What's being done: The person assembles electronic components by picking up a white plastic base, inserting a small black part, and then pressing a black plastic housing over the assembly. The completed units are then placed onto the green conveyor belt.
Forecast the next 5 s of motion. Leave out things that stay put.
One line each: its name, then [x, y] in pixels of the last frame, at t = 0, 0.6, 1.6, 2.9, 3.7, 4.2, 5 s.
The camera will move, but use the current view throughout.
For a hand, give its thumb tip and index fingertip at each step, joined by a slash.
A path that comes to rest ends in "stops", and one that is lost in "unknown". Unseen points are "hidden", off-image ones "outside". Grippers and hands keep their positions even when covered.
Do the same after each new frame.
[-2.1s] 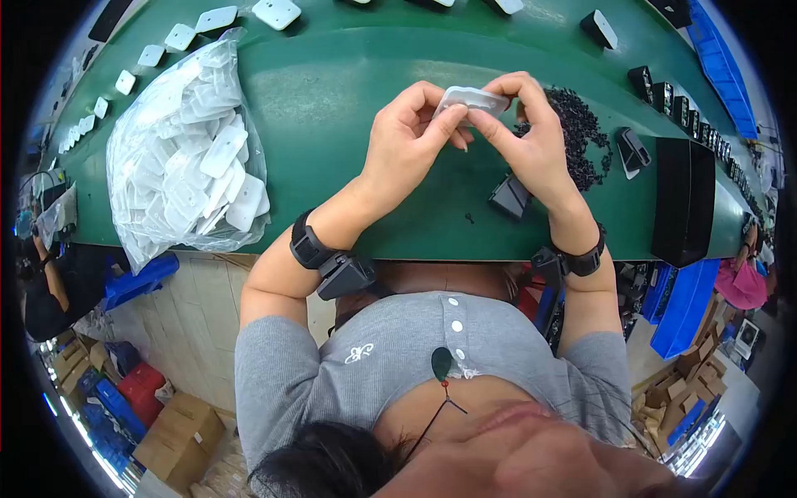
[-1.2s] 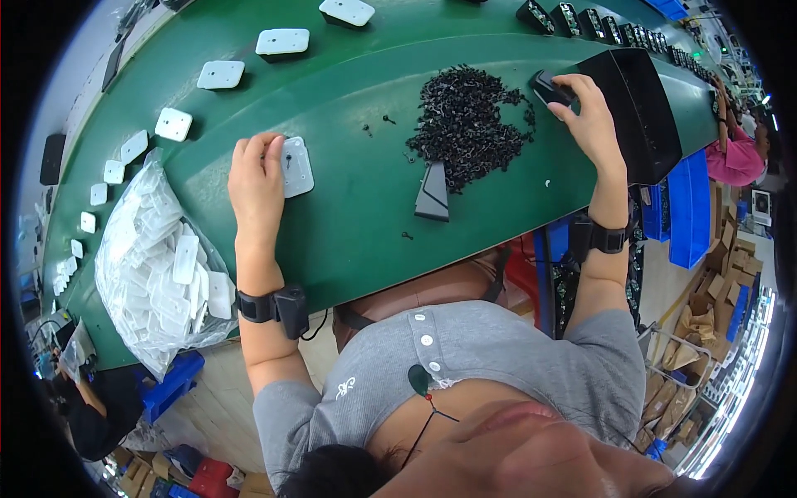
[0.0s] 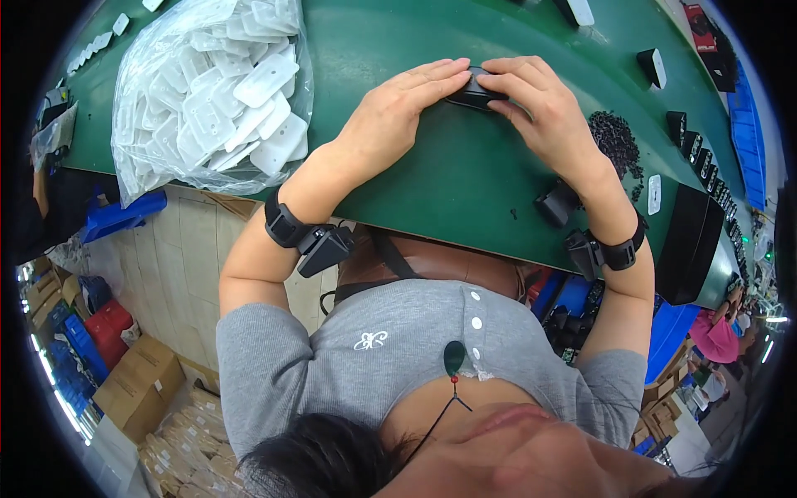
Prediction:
white plastic base: [491, 75] [510, 72] hidden [644, 50] stops
black plastic housing: [474, 88] [508, 47] hidden [630, 49] stops
white plastic base: hidden hidden hidden [387, 51] [534, 143] [551, 96] [521, 92]
small black part: hidden hidden hidden [566, 96] [545, 114] [541, 103] hidden
left hand: [424, 97]/[467, 75] [488, 79]/[480, 63] [453, 174]/[461, 147] [385, 39]/[386, 21] [531, 119]/[537, 110] [533, 107]/[536, 101] [512, 96]/[507, 101]
right hand: [498, 101]/[484, 77] [539, 72]/[529, 33] [618, 36]/[621, 32] [574, 103]/[566, 89] [555, 116]/[563, 111] [548, 106]/[560, 115] [520, 107]/[540, 94]

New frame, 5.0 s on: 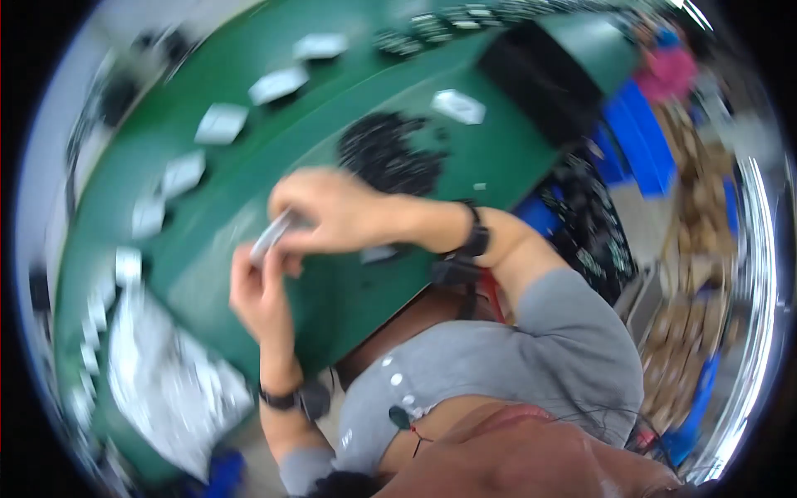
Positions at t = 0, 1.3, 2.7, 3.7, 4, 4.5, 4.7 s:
white plastic base: [273, 235] [257, 277] [280, 284] hidden hidden [289, 218] [321, 82]
black plastic housing: [398, 44] [398, 44] [503, 146] [279, 295] [283, 281] [260, 222] [294, 79]
small black part: hidden [258, 274] [280, 287] hidden hidden hidden hidden
left hand: [272, 247]/[275, 250] [275, 284]/[240, 258] [279, 307]/[268, 285] [272, 322]/[266, 292] [293, 306]/[262, 284] [265, 325]/[241, 312] [225, 379]/[202, 374]
right hand: [283, 244]/[284, 215] [373, 137]/[374, 128] [500, 150]/[509, 132] [302, 288]/[270, 283] [294, 277]/[267, 261] [294, 222]/[272, 173] [328, 78]/[318, 53]

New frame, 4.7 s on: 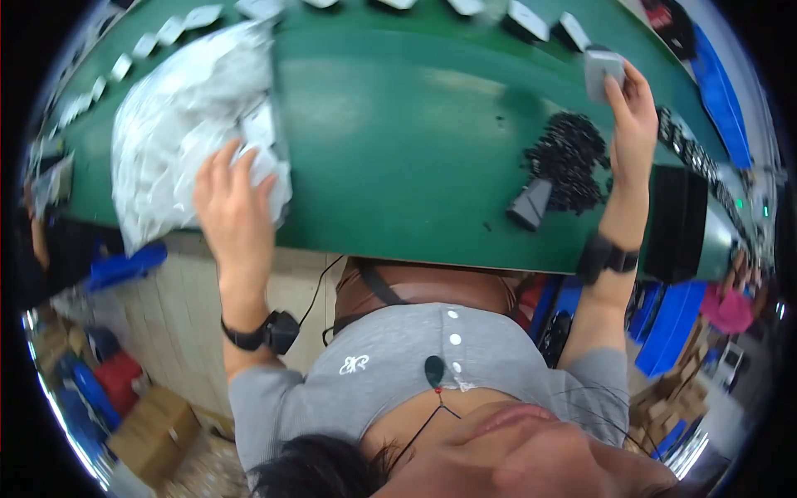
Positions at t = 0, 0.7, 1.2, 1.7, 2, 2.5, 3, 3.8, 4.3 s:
white plastic base: [604, 75] [613, 58] stops
black plastic housing: [595, 52] [601, 60] [610, 65] stops
white plastic base: hidden hidden [279, 110] [486, 158] [487, 142] [495, 126] [498, 122] [520, 146] [492, 190]
small black part: hidden hidden hidden [601, 174] [581, 154] [523, 106] [503, 129] [494, 135] [488, 139]
left hand: [271, 174]/[256, 148] [240, 157]/[238, 130] [258, 119]/[265, 95] [476, 148]/[476, 141] [478, 130]/[480, 122] [478, 122]/[491, 109] [491, 129]/[502, 117] [502, 141]/[506, 126] [492, 162]/[477, 179]
right hand: [609, 77]/[612, 56] [607, 48]/[606, 47] [639, 132]/[641, 123] [604, 180]/[611, 184] [613, 150]/[617, 147] [532, 112]/[529, 102] [511, 132]/[514, 118] [551, 114]/[551, 110] [504, 144]/[508, 138]

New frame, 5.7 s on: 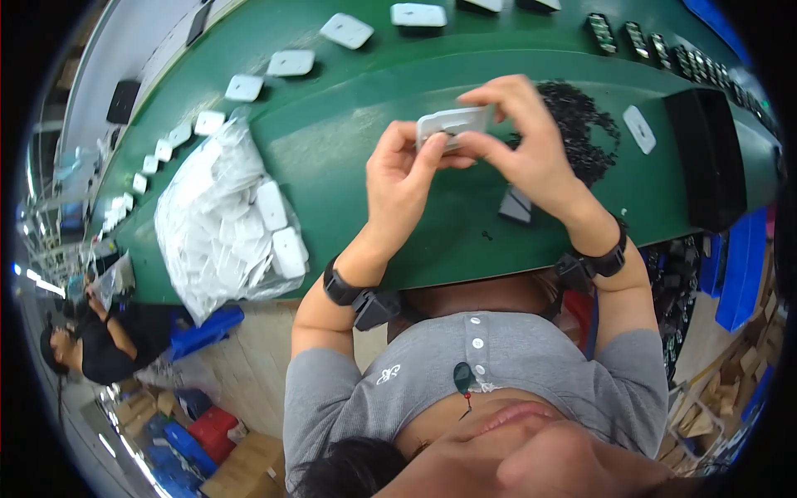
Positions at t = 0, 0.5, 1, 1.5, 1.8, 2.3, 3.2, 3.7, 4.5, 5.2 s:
white plastic base: [452, 127] [446, 136] [379, 138] [383, 133] [378, 132] [426, 147] [434, 128] [439, 117] outside outside
black plastic housing: [601, 32] [601, 32] [577, 21] [647, 116] [641, 168] [550, 105] [424, 151] [426, 124] [504, 44] [546, 7]
small black part: [448, 133] [439, 139] [410, 134] [389, 132] [387, 131] [431, 147] hidden hidden hidden hidden
left hand: [434, 135]/[437, 134] [431, 144]/[435, 135] [366, 112]/[373, 104] [402, 147]/[386, 106] [382, 154]/[375, 117] [398, 165]/[410, 124] [393, 175]/[406, 141] [415, 140]/[401, 111] [296, 216]/[261, 199] [268, 200]/[267, 180]
right hand: [466, 133]/[473, 102] [448, 148]/[470, 137] [555, 17]/[581, 1] [641, 117]/[659, 101] [642, 181]/[659, 170] [569, 131]/[569, 96] [451, 159]/[424, 138] [438, 118]/[428, 102] outside outside

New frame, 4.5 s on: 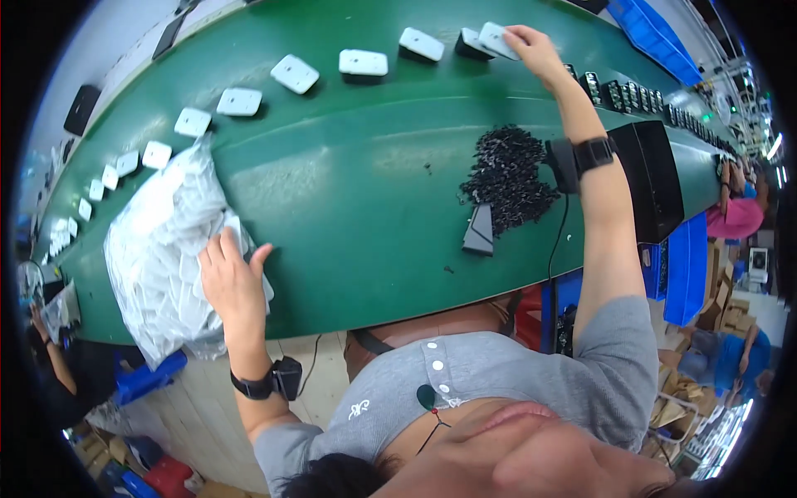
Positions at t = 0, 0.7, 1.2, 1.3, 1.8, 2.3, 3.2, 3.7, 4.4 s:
white plastic base: [499, 40] [517, 48] [509, 44] stops
black plastic housing: [467, 90] [508, 55] [499, 52] stops
white plastic base: hidden [246, 218] [387, 177] [414, 163] [417, 163] [413, 159] [420, 166] [429, 153] [425, 164]
left hand: [260, 248]/[225, 228] [236, 229]/[235, 208] [378, 184]/[379, 167] [404, 170]/[405, 159] [408, 164]/[410, 148] [409, 169]/[418, 153] [421, 172]/[424, 166] [413, 170]/[412, 154] [415, 167]/[414, 170]
right hand: [501, 33]/[501, 29] [531, 47]/[533, 36] [535, 197]/[538, 171] [530, 189]/[533, 173] [508, 144]/[515, 136] [442, 157]/[434, 140] [436, 167]/[438, 160] [433, 161]/[442, 159] [432, 167]/[446, 148]

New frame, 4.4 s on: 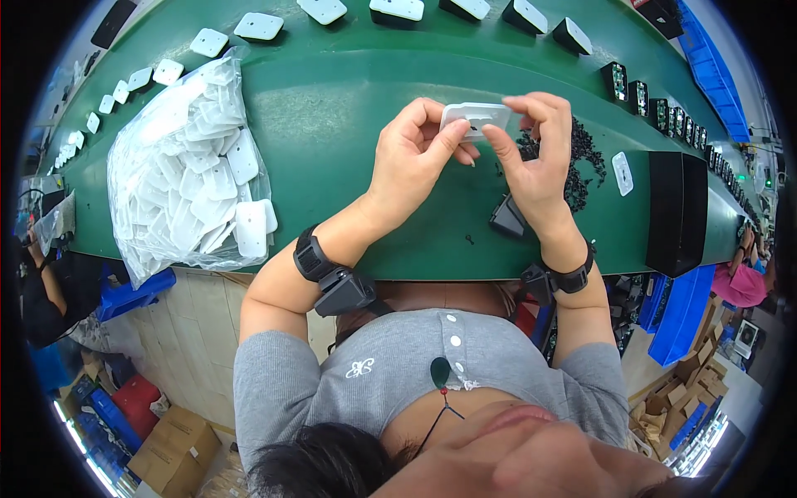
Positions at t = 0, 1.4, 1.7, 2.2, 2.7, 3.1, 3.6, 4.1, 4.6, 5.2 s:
white plastic base: [474, 122] [417, 116] [416, 125] [424, 112] hidden hidden hidden hidden hidden [437, 97]
black plastic housing: [614, 81] [614, 81] [606, 64] [486, 85] [414, 123] [417, 121] [421, 124] [423, 124] [413, 122] [419, 80]
small black part: [477, 127] [411, 108] [413, 115] hidden hidden hidden hidden hidden hidden hidden
left hand: [463, 122]/[460, 125] [400, 89]/[401, 88] [408, 95]/[407, 92] [417, 139]/[409, 92] [371, 143]/[396, 107] [363, 145]/[401, 107] [370, 141]/[402, 113] [367, 140]/[408, 110] [364, 143]/[397, 112] [421, 114]/[407, 102]
right hand: [481, 128]/[500, 112] [584, 50]/[613, 35] [601, 59]/[615, 38] [499, 98]/[505, 60] [439, 128]/[415, 94] [437, 134]/[412, 103] [443, 132]/[418, 101] [448, 130]/[420, 101] [440, 131]/[411, 102] [439, 103]/[432, 69]

